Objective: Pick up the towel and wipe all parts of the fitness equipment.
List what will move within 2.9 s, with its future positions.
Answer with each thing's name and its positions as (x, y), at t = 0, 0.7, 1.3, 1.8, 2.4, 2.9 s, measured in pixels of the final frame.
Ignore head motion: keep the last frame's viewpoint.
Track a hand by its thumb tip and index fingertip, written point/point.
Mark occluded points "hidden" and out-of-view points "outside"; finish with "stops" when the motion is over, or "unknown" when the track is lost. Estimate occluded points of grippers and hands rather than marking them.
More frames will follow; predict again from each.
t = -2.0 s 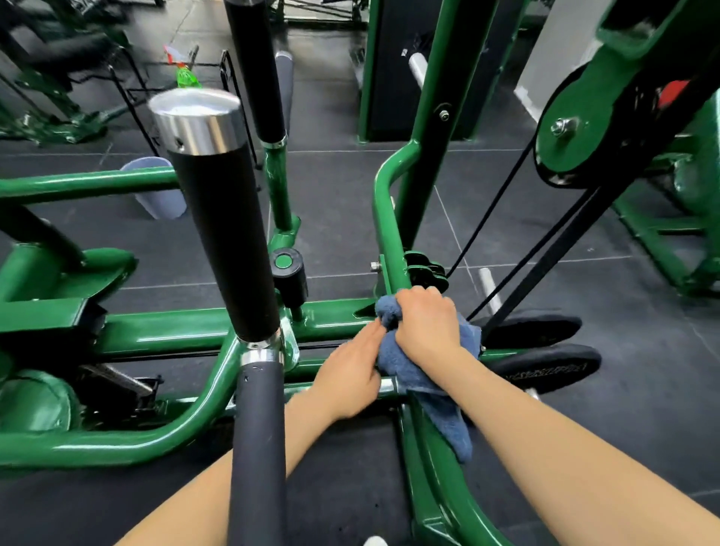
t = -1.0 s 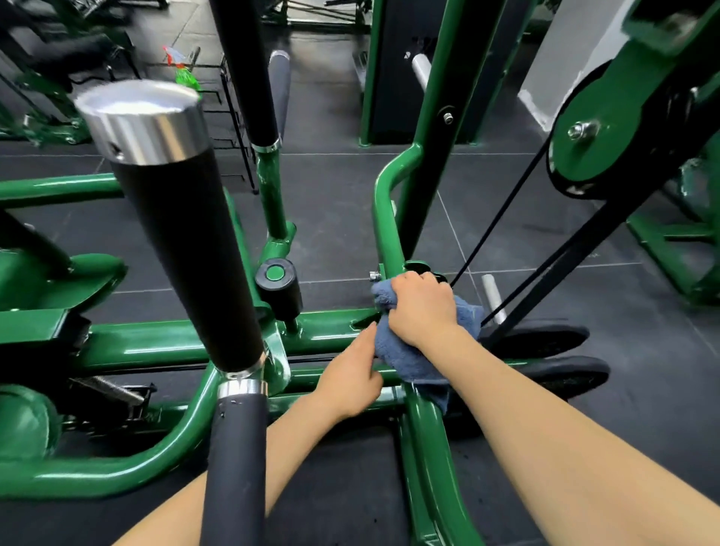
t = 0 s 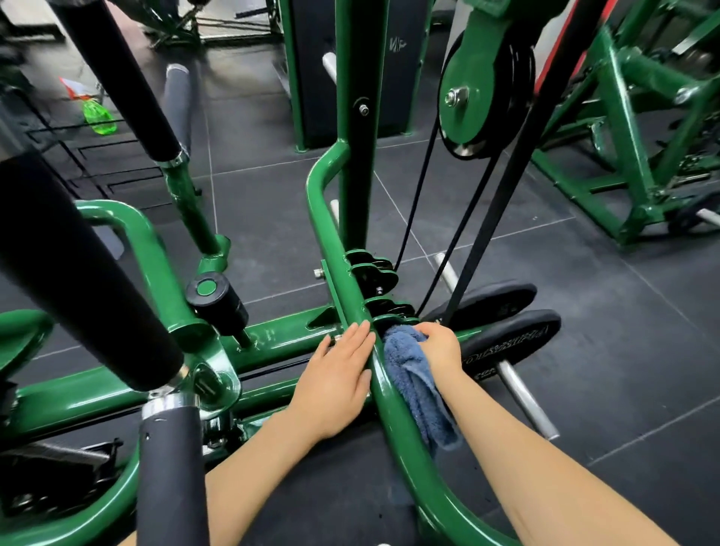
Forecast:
blue towel: (416, 383) (419, 386) (415, 371) (407, 366) (396, 343) (450, 427)
left hand: (367, 365)/(373, 325) (383, 363)/(379, 324) (382, 367)/(380, 321) (379, 368)/(378, 320) (347, 412)/(345, 358) (320, 437)/(331, 383)
right hand: (409, 340)/(410, 344) (421, 345)/(418, 348) (426, 338)/(417, 331) (399, 341)/(393, 343) (357, 371)/(356, 336) (403, 496)/(388, 455)

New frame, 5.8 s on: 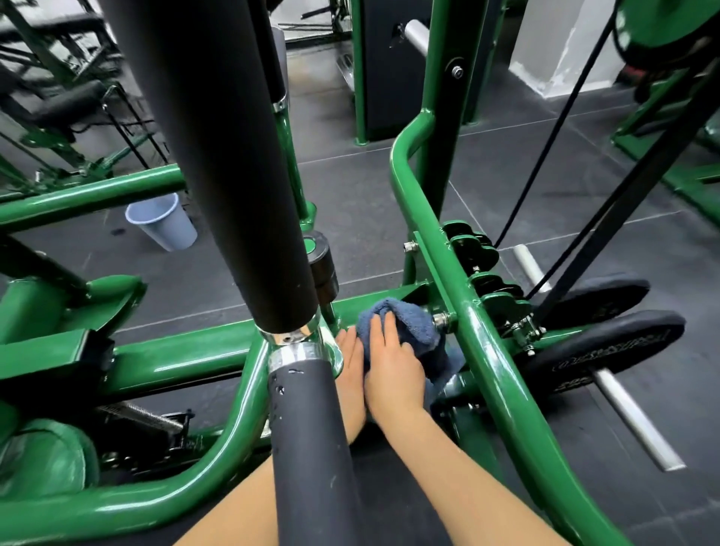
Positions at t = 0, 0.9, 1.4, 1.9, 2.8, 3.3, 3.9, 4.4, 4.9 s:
blue towel: (414, 338) (378, 363) (369, 277) (385, 332) outside outside (614, 53) (657, 136) (655, 199)
right hand: (382, 357)/(384, 307) (374, 357)/(349, 300) (377, 316)/(366, 243) (407, 369)/(372, 308) outside/(699, 408) unknown

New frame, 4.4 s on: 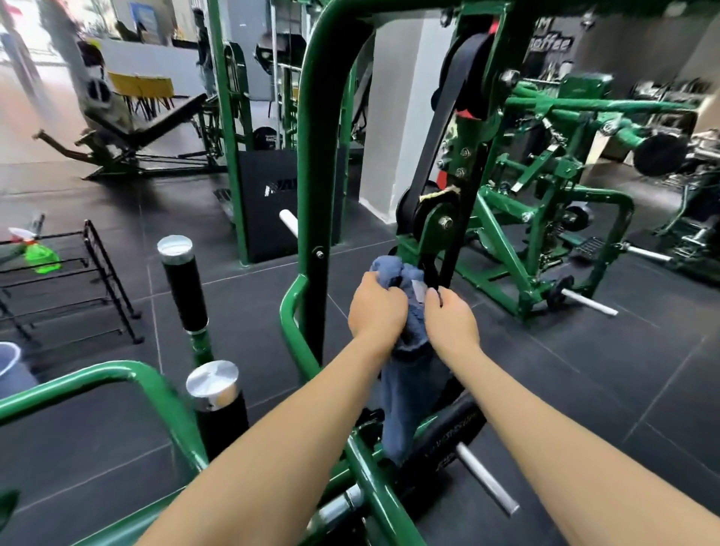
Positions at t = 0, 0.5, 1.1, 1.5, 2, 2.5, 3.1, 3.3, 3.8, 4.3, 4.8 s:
blue towel: (407, 355) (411, 387) outside outside (286, 528) (227, 462) (228, 488) (223, 493) (198, 468) outside (245, 505)
left hand: (389, 294)/(392, 285) (403, 323)/(390, 332) (328, 503)/(324, 532) (231, 537)/(204, 523) (241, 431)/(242, 361) (246, 412)/(269, 389) (255, 418)/(264, 412) (258, 405)/(268, 356) (259, 428)/(265, 361) (226, 492)/(260, 453) (227, 403)/(235, 427)
right hand: (435, 290)/(428, 302) (402, 322)/(417, 331) (360, 519)/(372, 506) outside (277, 493)/(302, 480) (188, 386)/(216, 363) (202, 378)/(213, 368) (194, 365)/(204, 377) (188, 391)/(189, 380) (255, 539)/(259, 539) outside/(270, 502)

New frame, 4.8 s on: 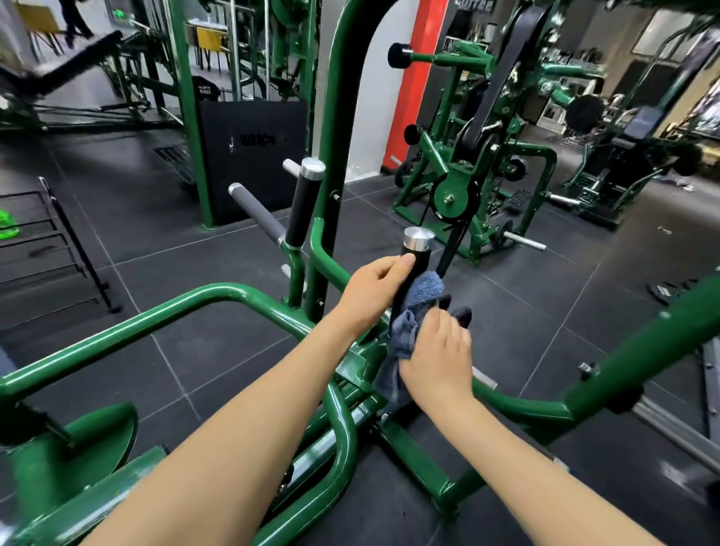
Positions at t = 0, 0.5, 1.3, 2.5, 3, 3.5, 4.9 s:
blue towel: (407, 332) (415, 385) (364, 387) (370, 323) (359, 371) (351, 366) (444, 464)
left hand: (411, 256)/(418, 270) (407, 274)/(410, 268) (297, 343)/(305, 365) (411, 269)/(416, 267) (422, 367)/(390, 327) (415, 346)/(375, 341) (396, 375)/(412, 384)
right hand: (402, 365)/(426, 326) (374, 451)/(367, 417) (388, 410)/(390, 375) (420, 235)/(413, 223) (419, 246)/(405, 243) (421, 246)/(411, 255) (395, 362)/(424, 349)

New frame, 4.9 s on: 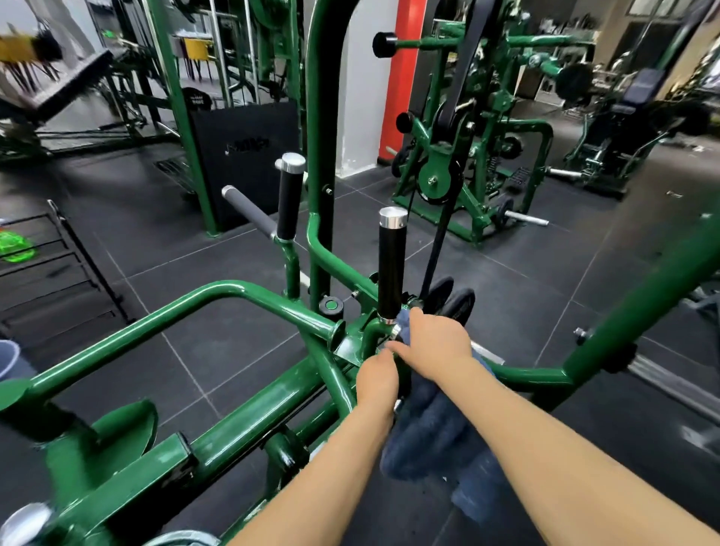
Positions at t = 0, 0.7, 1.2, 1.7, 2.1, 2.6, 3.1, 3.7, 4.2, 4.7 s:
blue towel: (439, 428) (448, 432) (463, 456) (478, 467) (490, 459) (484, 467) (494, 458) (507, 440) (619, 520) outside
left hand: (389, 351)/(405, 358) (407, 329)/(419, 337) (401, 320)/(410, 345) (448, 350)/(454, 369) (443, 350)/(440, 373) (444, 352)/(443, 373) (441, 354)/(438, 377) (450, 355)/(455, 387) (517, 399)/(522, 427) (524, 403)/(518, 427)
right hand: (386, 339)/(414, 324) (410, 330)/(418, 325) (474, 421)/(493, 406) (478, 356)/(488, 365) (486, 357)/(478, 363) (488, 387)/(524, 367) (517, 358)/(507, 379) (529, 405)/(530, 401) (550, 414)/(546, 415) (539, 417)/(534, 428)

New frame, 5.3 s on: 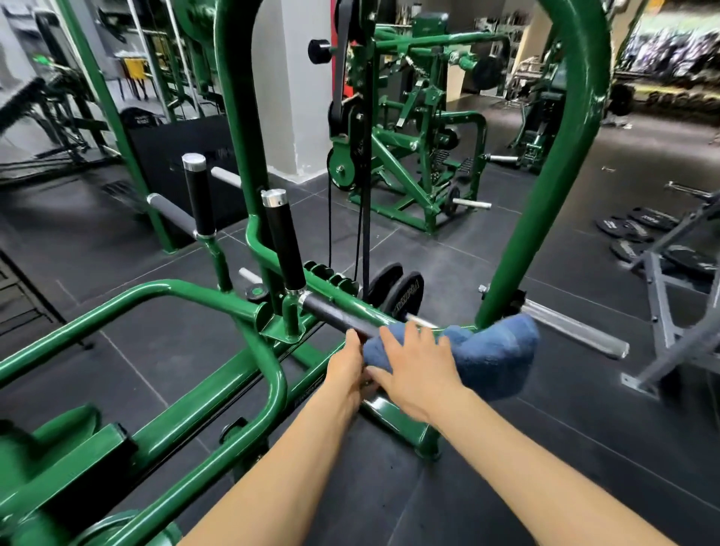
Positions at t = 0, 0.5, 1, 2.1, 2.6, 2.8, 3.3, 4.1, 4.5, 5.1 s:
blue towel: (467, 358) (406, 411) (393, 338) (392, 376) (438, 479) (380, 476) (403, 421) (345, 366) (350, 416) (378, 411)
left hand: (355, 329)/(380, 347) (329, 323)/(349, 329) (292, 321)/(329, 321) (323, 320)/(335, 323) (441, 431)/(424, 396) (399, 420)/(399, 399) (359, 341)/(376, 351) (321, 323)/(335, 328) (341, 318)/(339, 324) (374, 348)/(381, 322)
right hand: (369, 360)/(383, 320) (376, 354)/(381, 311) (322, 323)/(332, 281) (370, 352)/(382, 334) (418, 377)/(426, 389) (400, 369)/(418, 397) (386, 310)/(389, 324) (370, 303)/(381, 321) (395, 293)/(395, 308) (392, 296)/(391, 304)

